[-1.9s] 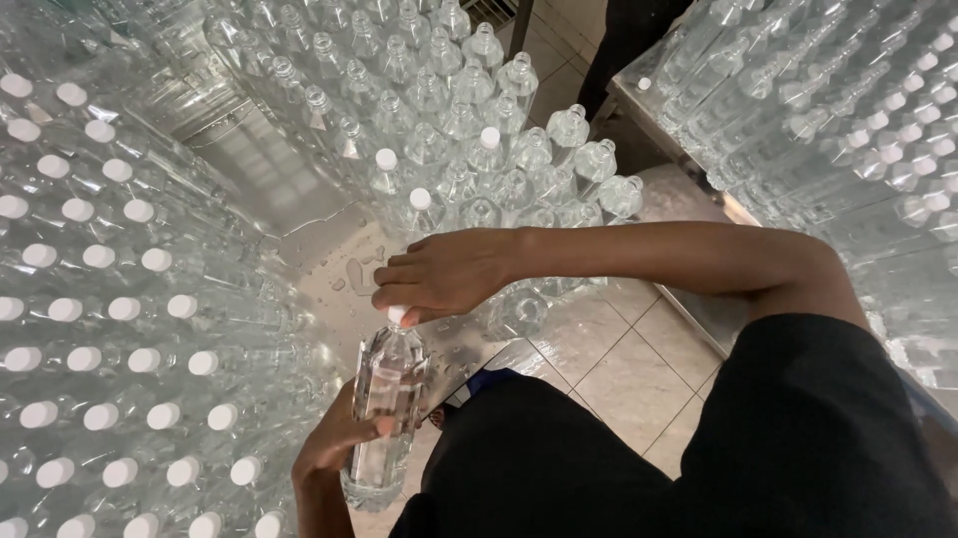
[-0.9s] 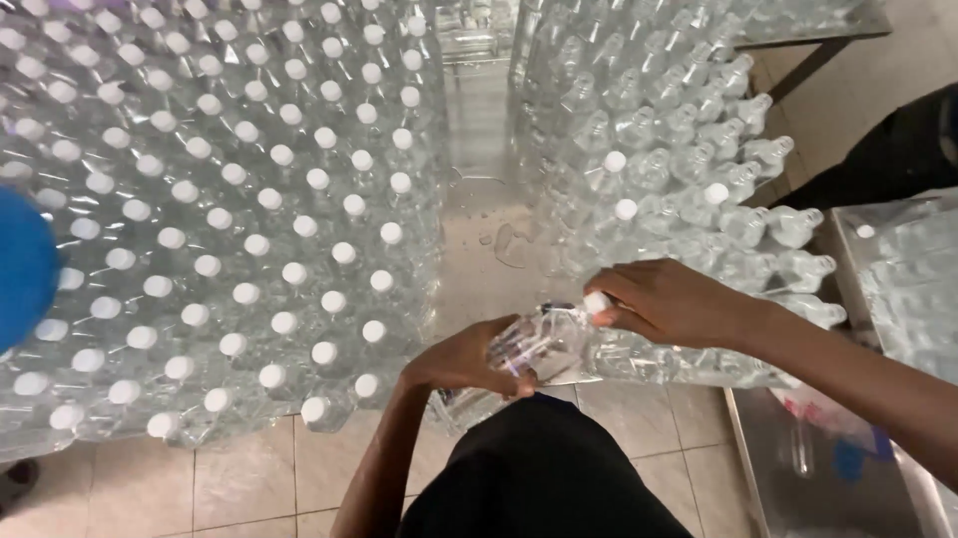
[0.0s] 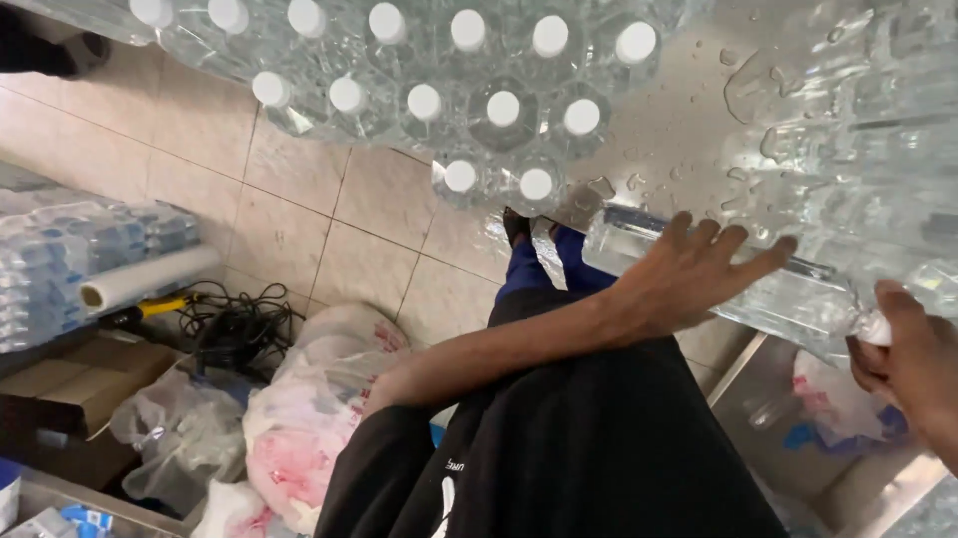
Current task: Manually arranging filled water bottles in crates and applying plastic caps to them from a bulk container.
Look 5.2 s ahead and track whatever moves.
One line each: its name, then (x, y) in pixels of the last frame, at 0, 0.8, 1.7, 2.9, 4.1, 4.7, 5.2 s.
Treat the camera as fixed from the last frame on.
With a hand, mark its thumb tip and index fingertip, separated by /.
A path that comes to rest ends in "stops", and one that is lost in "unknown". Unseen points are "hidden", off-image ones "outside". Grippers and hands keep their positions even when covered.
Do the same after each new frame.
clear filled water bottle: (733, 281) (604, 198) stops
clear filled water bottle: hidden hidden (899, 168) (733, 198) (803, 281) (804, 309) (847, 279)
left hand: (725, 276)/(786, 241) (583, 234)/(585, 213) (654, 248)/(665, 244) (778, 218)/(749, 195) (790, 344)/(823, 234) (761, 376)/(833, 297) (796, 328)/(842, 230)
right hand: (886, 289)/(882, 359) (584, 199)/(604, 178) outside (916, 101)/(893, 62) outside (942, 350)/outside outside

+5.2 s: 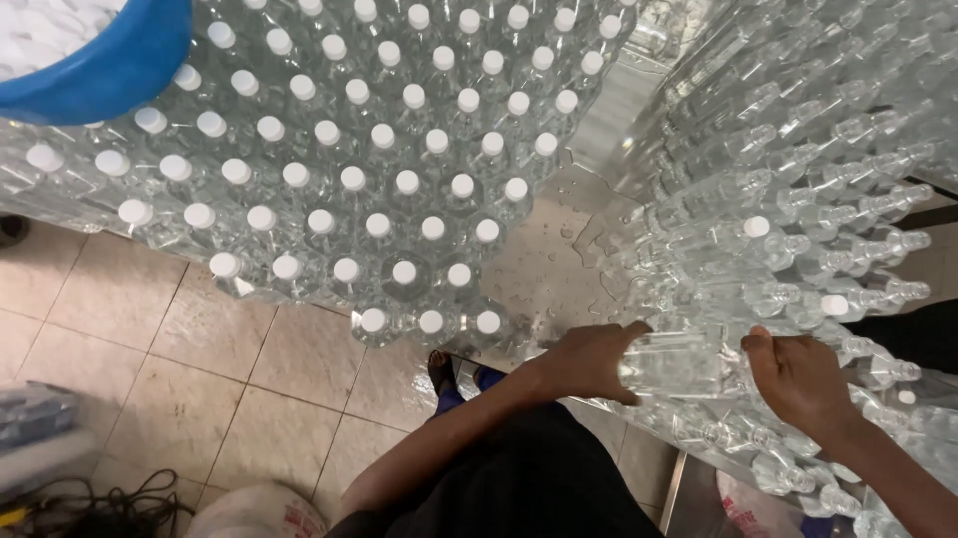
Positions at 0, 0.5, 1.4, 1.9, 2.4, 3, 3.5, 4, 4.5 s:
clear filled water bottle: (671, 366) (624, 325) (510, 282) stops
clear filled water bottle: (696, 250) (696, 250) (696, 250) (696, 250) (696, 250) (671, 263) (714, 307) (653, 320) (604, 311)
left hand: (641, 405)/(651, 330) (590, 326)/(624, 298) (529, 338)/(531, 333) (540, 365)/(541, 358) (560, 377)/(555, 349) (604, 344)/(602, 316) (685, 356)/(675, 263) (654, 359)/(661, 301) (619, 299)/(627, 310)
right hand: (753, 331)/(775, 384) (696, 311)/(701, 317) (518, 298)/(524, 261) (558, 351)/(555, 336) (610, 323)/(634, 293) (689, 232)/(709, 234) (746, 291)/(756, 272) (739, 279)/(729, 268) (716, 250)/(713, 239)

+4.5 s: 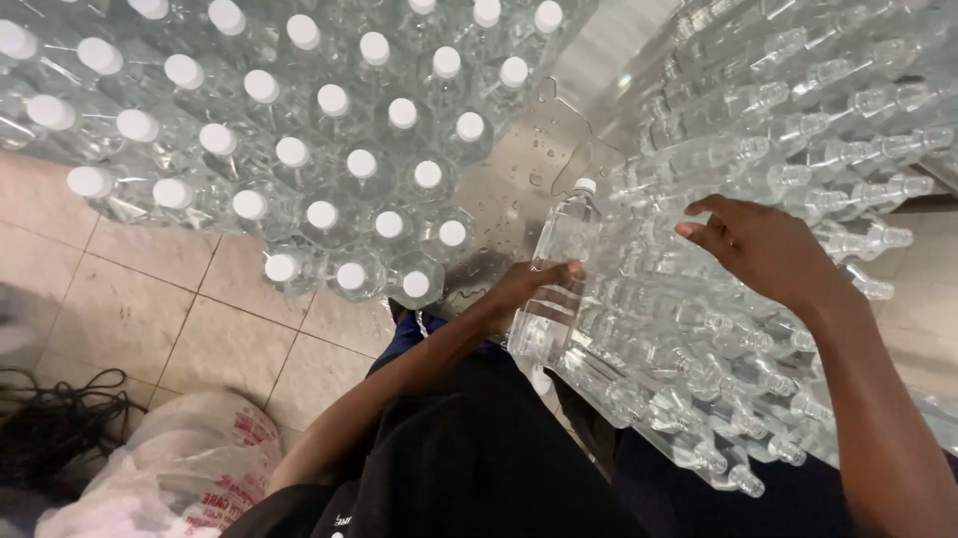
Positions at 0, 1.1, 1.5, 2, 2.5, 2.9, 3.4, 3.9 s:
clear filled water bottle: (555, 276) (595, 322) (633, 314) (594, 258) (495, 196) (490, 209) stops
left hand: (572, 267)/(581, 276) (585, 359)/(609, 331) (611, 358)/(609, 278) (591, 293)/(570, 226) (403, 369)/(425, 336) outside outside (42, 103)/(75, 123)
right hand: (686, 229)/(687, 213) (692, 283)/(698, 278) (721, 263)/(759, 309) (647, 239)/(641, 231) (489, 191)/(501, 179) (478, 204)/(499, 183) (539, 320)/(554, 296) (566, 359)/(569, 338)

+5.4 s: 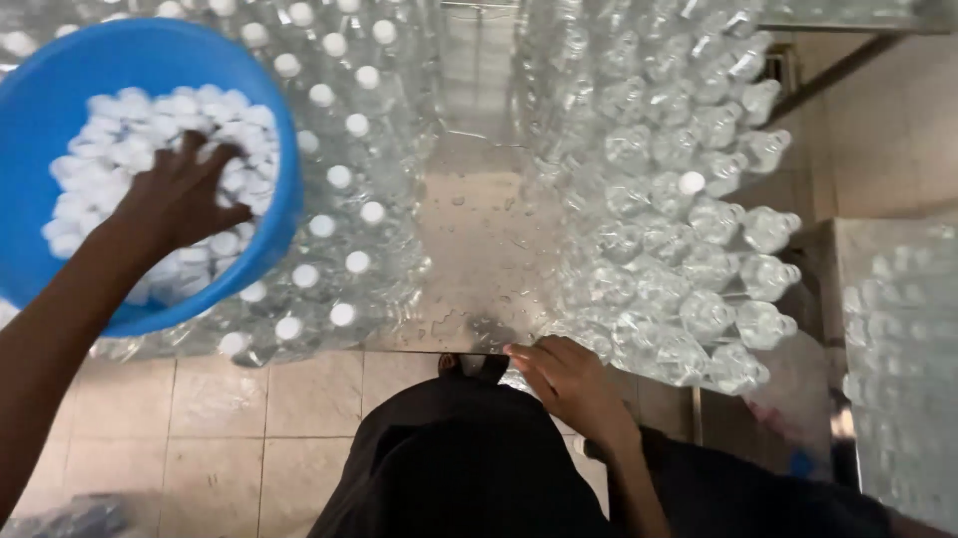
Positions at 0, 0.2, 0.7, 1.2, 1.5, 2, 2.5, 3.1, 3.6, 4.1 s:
handful of white caps: hidden (226, 162) (158, 141) (76, 114) (161, 95) (451, 231) (496, 227) (501, 248) (509, 240) (509, 248)
white bottle cap: hidden hidden hidden hidden hidden (474, 222) (591, 84) (586, 76) (583, 69) (576, 67)
left hand: (250, 217)/(241, 157) (244, 199)/(234, 146) (172, 145)/(165, 125) (38, 81)/(55, 82) (116, 67)/(133, 57) (452, 198)/(461, 191) (496, 202)/(504, 195) (503, 230)/(502, 225) (514, 223)/(518, 217) (514, 219)/(522, 220)
right hand: (520, 366)/(509, 348) (504, 371)/(494, 357) (502, 386)/(494, 370) (480, 384)/(472, 369) (472, 369)/(465, 347) (467, 235)/(478, 199) (578, 103)/(585, 76) (579, 79)/(576, 84) (560, 102)/(557, 67) (539, 136)/(524, 108)

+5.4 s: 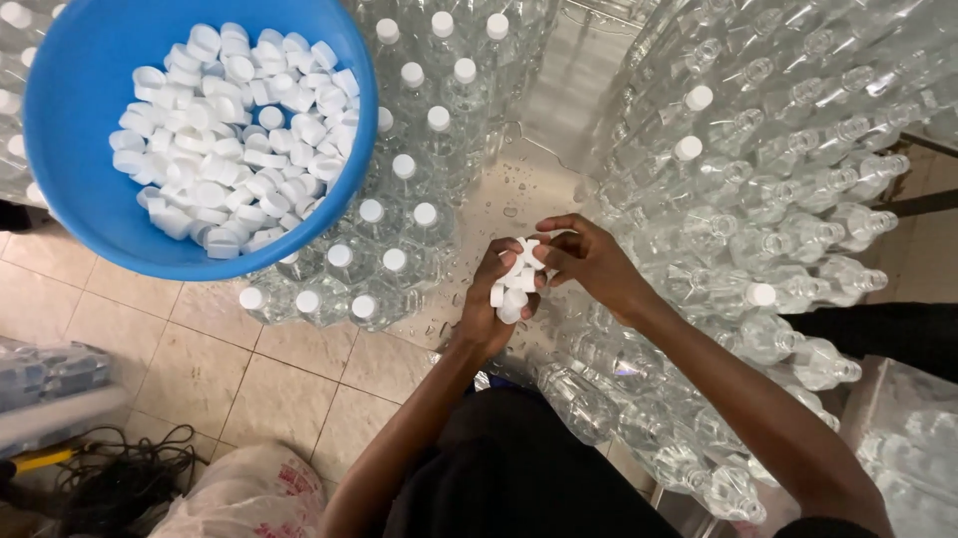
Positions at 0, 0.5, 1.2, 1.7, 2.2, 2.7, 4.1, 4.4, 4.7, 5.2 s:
handful of white caps: (516, 281) (502, 284) (502, 281) (517, 279) (519, 299) (511, 294) (537, 267) (543, 268) (528, 281) (481, 297)
white bottle cap: (534, 253) (680, 105) (703, 56) (705, 44) stops
white bottle cap: hidden hidden hidden hidden hidden (705, 14) outside stops
white bottle cap: hidden hidden hidden hidden hidden hidden hidden (556, 217) outside outside
left hand: (512, 253)/(517, 253) (495, 259)/(501, 257) (493, 260)/(499, 258) (513, 246)/(520, 247) (518, 252)/(534, 261) (507, 265)/(515, 266) (536, 223)/(561, 231) (532, 225)/(562, 227) (526, 255)/(535, 242) (476, 272)/(486, 261)
right hand: (539, 252)/(538, 227) (655, 126)/(666, 89) (700, 48)/(691, 51) (596, 160)/(594, 141) (508, 297)/(500, 274) (687, 29)/(704, 12) (554, 238)/(538, 206) (563, 233)/(548, 205) outside outside

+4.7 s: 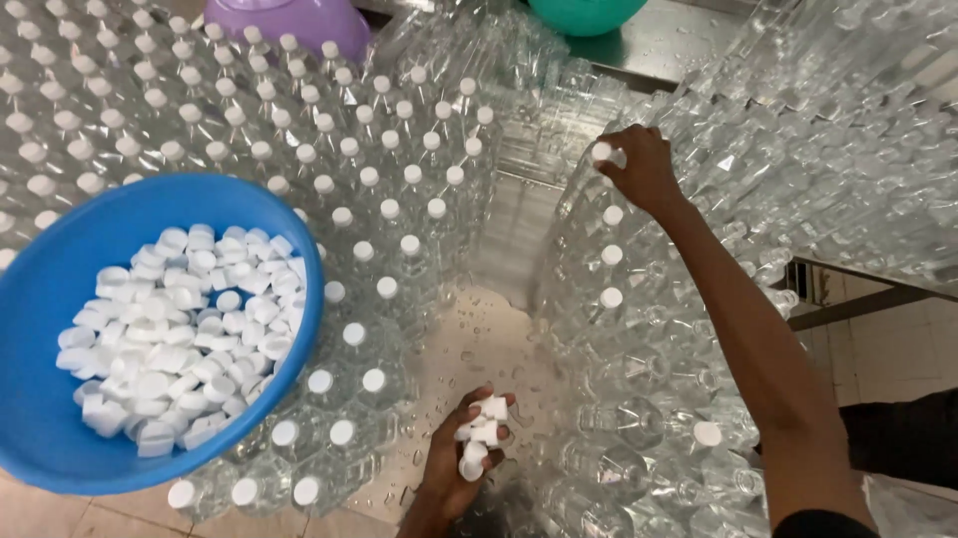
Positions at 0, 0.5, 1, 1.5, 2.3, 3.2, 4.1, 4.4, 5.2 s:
handful of white caps: (482, 435) (439, 452) (446, 456) (460, 486) outside outside outside outside outside
white bottle cap: hidden hidden hidden hidden hidden hidden hidden outside (606, 520)
left hand: (478, 408)/(487, 392) (432, 426)/(442, 412) (439, 436)/(447, 419) (457, 463)/(471, 440) outside/(468, 532) outside/(511, 534) outside outside/(519, 523) (492, 533)/(506, 510)
right hand: (592, 167)/(596, 144) (605, 135)/(607, 141) (602, 148)/(595, 149) (510, 458)/(502, 424) outside outside outside outside (598, 521)/(591, 510)

